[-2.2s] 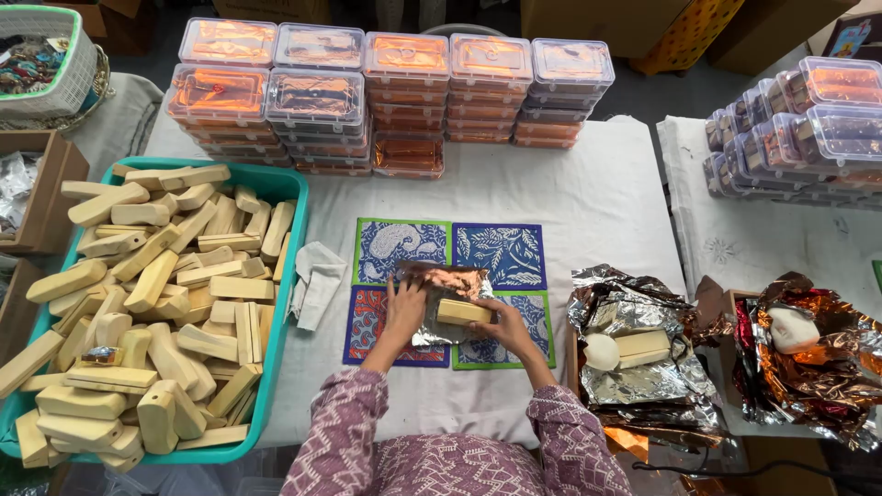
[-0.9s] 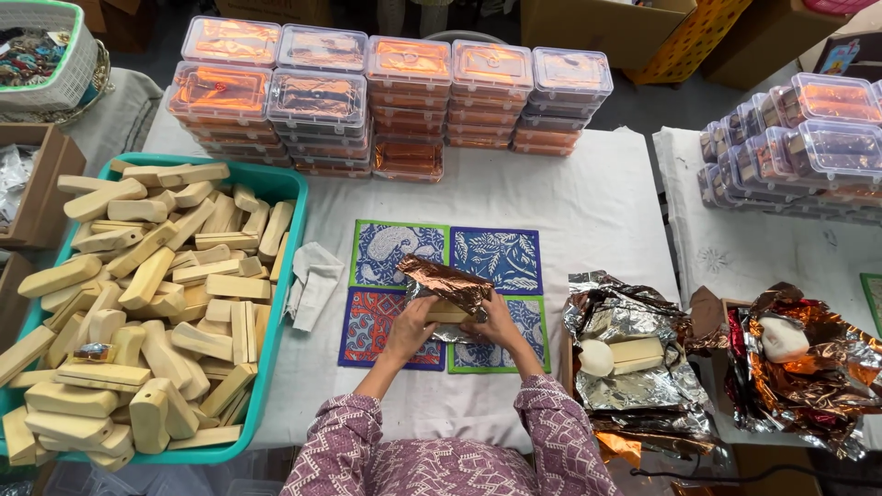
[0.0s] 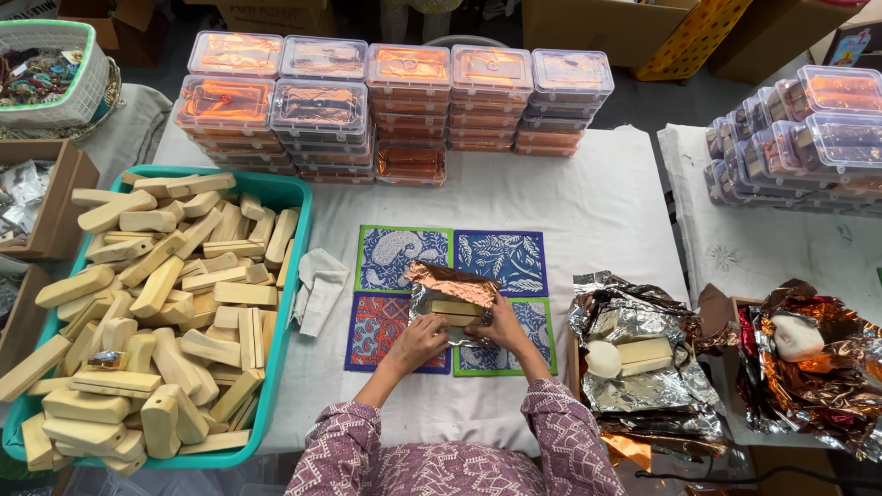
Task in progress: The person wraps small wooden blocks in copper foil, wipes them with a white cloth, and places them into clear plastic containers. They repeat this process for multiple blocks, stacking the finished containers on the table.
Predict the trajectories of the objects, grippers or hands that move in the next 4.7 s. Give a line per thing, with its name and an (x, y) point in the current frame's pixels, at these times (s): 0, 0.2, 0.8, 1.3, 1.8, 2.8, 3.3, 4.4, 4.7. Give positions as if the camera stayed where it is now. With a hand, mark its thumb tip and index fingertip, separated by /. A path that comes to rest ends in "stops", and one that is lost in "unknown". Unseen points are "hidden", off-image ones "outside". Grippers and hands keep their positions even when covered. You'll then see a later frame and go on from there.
left hand: (449, 346)/(444, 336) (449, 341)/(446, 334) (453, 326)/(447, 315) (452, 314)/(445, 306) (455, 306)/(450, 299) (453, 301)/(454, 289) (455, 303)/(452, 285) (450, 304)/(448, 278) (449, 318)/(444, 295)
right hand: (465, 331)/(474, 297) (466, 330)/(474, 304) (470, 324)/(474, 294) (468, 319)/(473, 302) (469, 315)/(473, 299) (464, 311)/(471, 296) (471, 304)/(469, 279) (462, 303)/(469, 277) (469, 316)/(467, 289)

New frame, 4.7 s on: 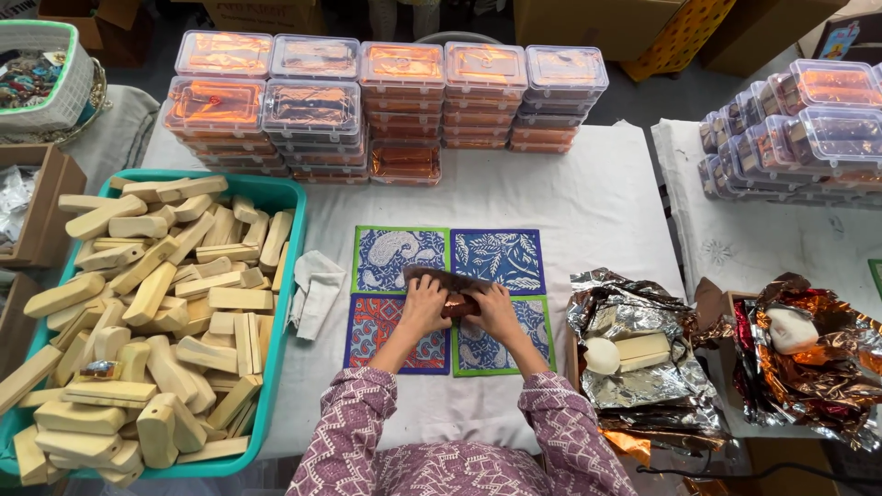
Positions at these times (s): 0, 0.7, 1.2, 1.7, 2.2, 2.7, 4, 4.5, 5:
copper foil sheet: (451, 291) (462, 300) (454, 299) (456, 309) (453, 299) (452, 295) (452, 303) (452, 305) (455, 310)
left hand: (446, 319)/(441, 296) (450, 299)/(453, 277) (446, 324)/(452, 305) (446, 324)/(453, 304) (452, 321)/(451, 300) (447, 321)/(449, 299) (446, 291)/(437, 269) (451, 295)/(446, 293) (452, 307)/(449, 301)
right hand: (466, 316)/(464, 289) (466, 327)/(462, 297) (465, 328)/(465, 299) (468, 328)/(468, 296) (467, 319)/(469, 300) (465, 318)/(465, 296) (466, 309)/(467, 298) (464, 311)/(465, 297) (463, 311)/(472, 264)

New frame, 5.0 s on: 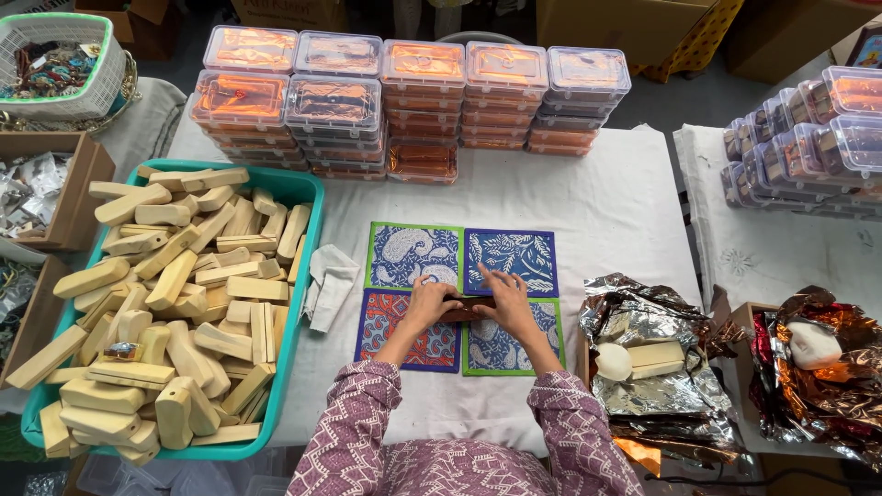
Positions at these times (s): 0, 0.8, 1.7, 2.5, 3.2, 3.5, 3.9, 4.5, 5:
copper foil sheet: (466, 307) (464, 308) (464, 309) (465, 305) (430, 230) (426, 227) (425, 228) (421, 237) (421, 237)
white cloth: (329, 285) (329, 285) (329, 285) (329, 285) (329, 285) (329, 285) (329, 285) (327, 275) (454, 323)
left hand: (463, 304)/(459, 298) (453, 322)/(456, 297) (454, 323)/(454, 297) (449, 318)/(445, 300) (417, 237)/(411, 237) (412, 236)/(403, 223) (409, 238)/(403, 232) (342, 276)/(335, 267) (445, 298)/(438, 297)
right hand: (473, 309)/(485, 262) (475, 308)/(478, 298) (476, 321)/(476, 296) (490, 305)/(506, 280) (491, 309)/(507, 288) (490, 309)/(506, 289) (490, 311)/(506, 290) (491, 314)/(507, 294) (453, 324)/(462, 286)

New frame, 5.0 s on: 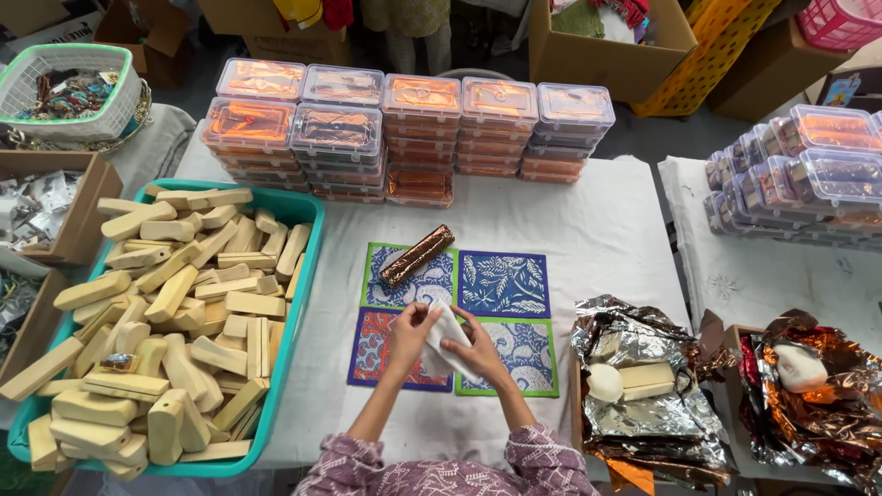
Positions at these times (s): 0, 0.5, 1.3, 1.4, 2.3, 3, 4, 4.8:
white cloth: (445, 339) (450, 333) (465, 332) (460, 326) (459, 338) (456, 348) (490, 340) (478, 335)
grooved wooden block: (258, 347) (258, 347) (258, 347) (258, 347) (258, 347) (258, 347) (258, 347) (253, 322)
left hand: (437, 315)/(431, 314) (455, 327)/(440, 308) (440, 332)/(434, 327) (441, 319)/(432, 311) (437, 357)/(434, 350) (387, 386)/(387, 377) (345, 351)/(338, 341) (266, 325)/(240, 315)
right hand: (444, 340)/(454, 304) (458, 346)/(458, 309) (495, 311)/(483, 306) (490, 313)/(481, 314) (483, 315)/(478, 312) (437, 345)/(464, 321) (517, 340)/(504, 328) (498, 332)/(481, 314)

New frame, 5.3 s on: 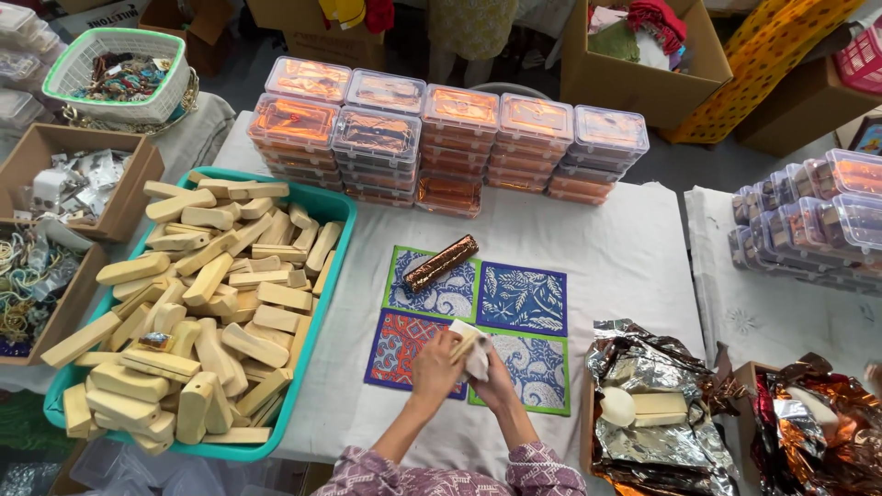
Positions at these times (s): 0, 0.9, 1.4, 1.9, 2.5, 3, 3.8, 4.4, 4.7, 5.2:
white cloth: (475, 354) (467, 357) (450, 375) (495, 355) (489, 349) (479, 353) (470, 367) (500, 356) (501, 351) (472, 359)
grooved wooden block: (463, 344) (474, 343) (448, 361) (479, 371) (489, 365) (482, 357) (463, 348) (481, 367) (496, 375) (476, 339)
left hand: (461, 356)/(456, 339) (466, 374)/(460, 330) (439, 333)/(436, 317) (460, 362)/(466, 355) (490, 379)/(459, 327) (484, 378)/(458, 326) (465, 350)/(438, 317) (455, 351)/(459, 339) (488, 399)/(478, 351) (467, 368)/(435, 332)
right hand: (491, 341)/(472, 333) (485, 343)/(477, 337) (452, 358)/(442, 347) (490, 342)/(485, 335) (504, 339)/(493, 337) (493, 340)/(474, 339) (479, 347)/(466, 345) (500, 342)/(490, 340) (522, 344)/(503, 342) (482, 345)/(474, 340)

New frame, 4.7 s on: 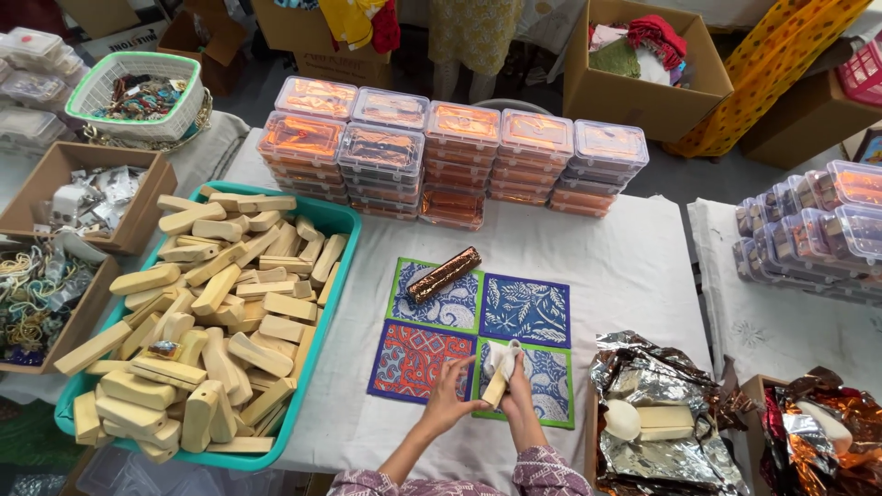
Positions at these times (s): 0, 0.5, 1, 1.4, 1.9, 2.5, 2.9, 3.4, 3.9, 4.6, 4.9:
white cloth: (502, 361) (473, 369) (481, 348) (482, 350) (482, 348) (523, 298) (547, 285) (543, 287) (542, 287) (538, 295) (475, 335)
grooved wooden block: (496, 384) (475, 348) stops
left hand: (488, 409)/(478, 361) (467, 378)/(435, 342) (460, 377)/(446, 356) (372, 304)/(271, 308) (366, 295)/(226, 317) (418, 309)/(440, 271) (415, 296)/(426, 256) (402, 302)/(406, 262) (403, 302)/(409, 262) (409, 304)/(415, 267) (472, 410)/(384, 343)
right hand: (523, 354)/(503, 352) (483, 355)/(475, 351) (488, 371)/(479, 340) (482, 370)/(481, 341) (480, 368)/(481, 340) (543, 295)/(538, 280) (571, 288)/(565, 266) (566, 291)/(558, 269) (565, 291)/(557, 268) (556, 297)/(552, 276) (476, 340)/(478, 322)

